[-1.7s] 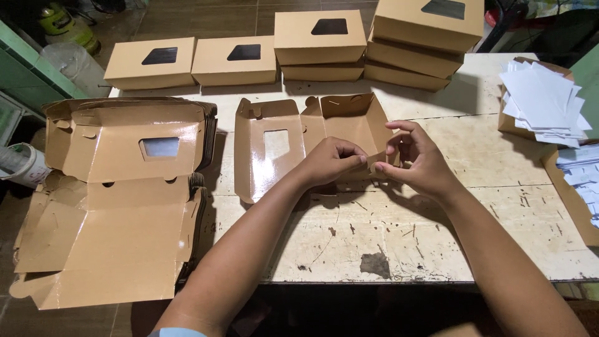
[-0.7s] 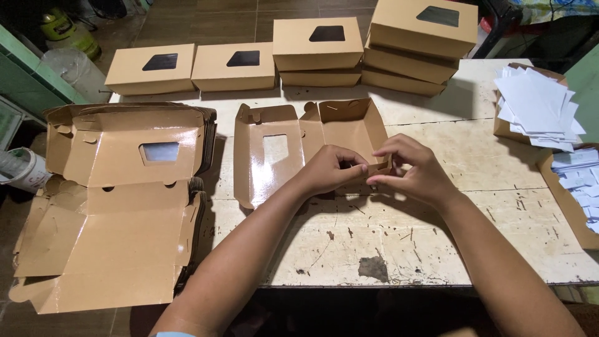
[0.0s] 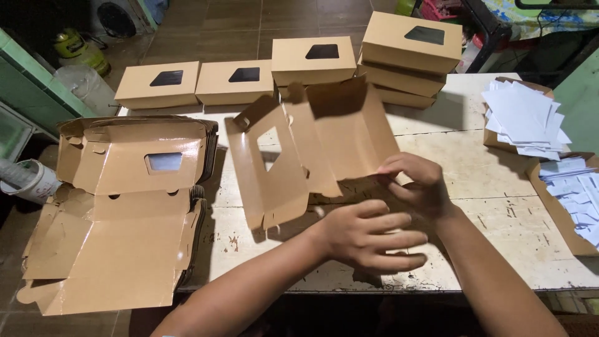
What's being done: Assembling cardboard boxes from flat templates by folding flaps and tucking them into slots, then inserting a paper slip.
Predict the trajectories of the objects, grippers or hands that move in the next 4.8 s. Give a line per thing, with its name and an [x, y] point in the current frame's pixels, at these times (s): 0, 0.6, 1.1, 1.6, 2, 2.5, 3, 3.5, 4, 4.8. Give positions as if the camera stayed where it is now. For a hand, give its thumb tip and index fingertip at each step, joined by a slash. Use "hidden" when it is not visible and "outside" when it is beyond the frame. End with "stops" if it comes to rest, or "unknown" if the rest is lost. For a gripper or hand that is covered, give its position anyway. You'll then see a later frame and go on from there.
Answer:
brown cardboard box with window lid: [311, 150] [318, 110] [330, 105] [335, 116] [340, 121] [362, 120] [380, 156] [381, 155] [384, 142] [352, 117]
left hand: [409, 245]/[424, 261] [300, 157]/[299, 146] [315, 149]/[317, 139] [298, 141]/[310, 137] [314, 146]/[322, 133] [331, 156]/[332, 118] [337, 155]/[345, 123] [336, 154]/[345, 122] [336, 151]/[342, 134] [308, 134]/[329, 137]
right hand: [376, 178]/[378, 173] [371, 174]/[368, 169] [345, 191]/[351, 189] [332, 172]/[328, 172] [340, 163]/[336, 167] [335, 163]/[333, 170] [338, 162]/[337, 164] [336, 164]/[337, 162] [331, 163]/[336, 157] [329, 175]/[329, 166]

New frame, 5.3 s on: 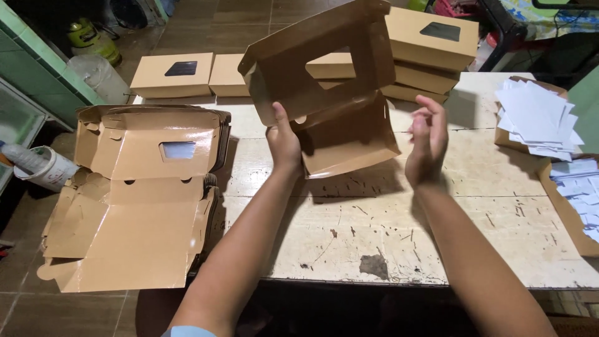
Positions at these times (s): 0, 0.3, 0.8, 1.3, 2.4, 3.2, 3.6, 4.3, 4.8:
brown cardboard box with window lid: [332, 105] [337, 113] [337, 113] [325, 117] [327, 120] [329, 124] [336, 126] [350, 133] [323, 149]
left hand: [275, 110]/[295, 121] [286, 110]/[292, 109] [296, 109]/[264, 82] [370, 157]/[359, 150] [367, 160]/[362, 154] [364, 166]/[358, 160] [387, 196]/[364, 172] [374, 202]/[369, 195] [382, 160]/[367, 167]
right hand: [417, 118]/[417, 100] [393, 119]/[374, 118] [386, 127]/[379, 118] [371, 145]/[368, 128] [371, 149]/[368, 137] [369, 149]/[368, 141] [370, 129]/[373, 140] [414, 116]/[406, 115] [372, 147]/[374, 127]

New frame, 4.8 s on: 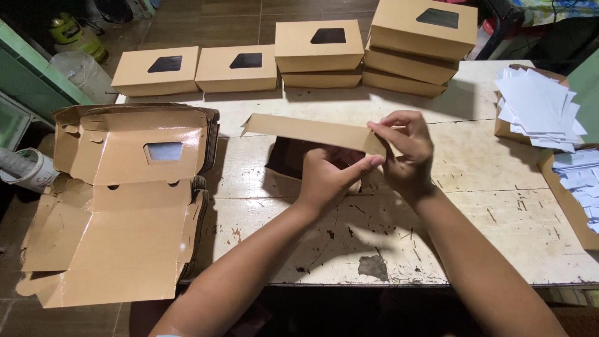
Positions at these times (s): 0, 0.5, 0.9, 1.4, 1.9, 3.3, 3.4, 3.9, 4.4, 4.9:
brown cardboard box with window lid: [316, 150] [305, 150] [305, 144] [307, 143] [304, 147] [301, 148] [303, 145] [319, 146] [382, 131] [378, 140]
left hand: [380, 161]/[364, 168] [354, 154]/[349, 166] [364, 152]/[363, 138] [360, 150]/[361, 138] [358, 153]/[358, 141] [346, 161]/[344, 176] [358, 150]/[362, 155] [380, 181]/[381, 141] [375, 188]/[400, 196] [324, 135]/[325, 128]
right hand: [368, 147]/[370, 125] [371, 142]/[375, 138] [372, 137]/[375, 135] [374, 135]/[374, 134] [366, 139]/[369, 138] [366, 144]/[367, 136] [365, 145]/[367, 137] [380, 137]/[411, 131] [449, 90]/[468, 99] [434, 112]/[450, 91]

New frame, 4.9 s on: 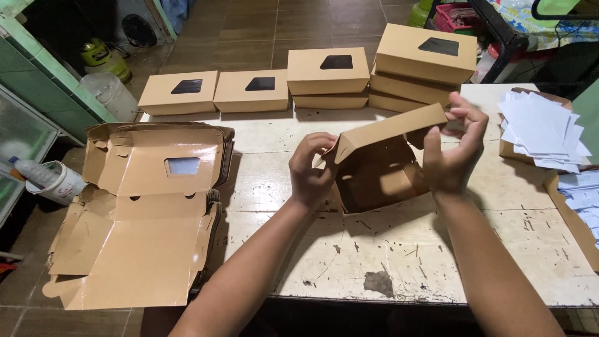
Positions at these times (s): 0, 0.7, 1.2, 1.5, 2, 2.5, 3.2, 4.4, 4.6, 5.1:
brown cardboard box with window lid: [384, 157] [396, 154] [400, 152] [399, 153] [398, 153] [399, 156] [402, 158] [398, 160] [395, 159] [390, 147]
left hand: [333, 151]/[333, 145] [351, 160]/[354, 155] [354, 164]/[355, 158] [359, 163]/[357, 157] [360, 163]/[357, 158] [358, 160]/[356, 156] [357, 163]/[363, 157] [369, 170]/[363, 161] [368, 172]/[361, 159] [358, 177]/[361, 134]
right hand: [437, 132]/[452, 113] [366, 169]/[378, 168] [375, 162]/[381, 165] [366, 166]/[371, 171] [369, 165]/[371, 165] [369, 166]/[366, 168] [371, 167]/[371, 176] [375, 172]/[371, 172] [365, 173]/[366, 165] [365, 161]/[370, 170]

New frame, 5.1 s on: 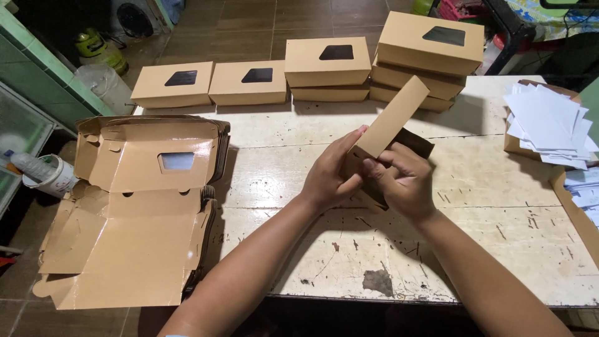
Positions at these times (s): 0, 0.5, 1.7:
brown cardboard box with window lid: [391, 142] [384, 141] [353, 152]
left hand: [357, 173]/[361, 128] [354, 165]/[355, 135] [314, 149]/[291, 107]
right hand: [365, 157]/[370, 166] [361, 164]/[370, 151] [441, 130]/[441, 125]

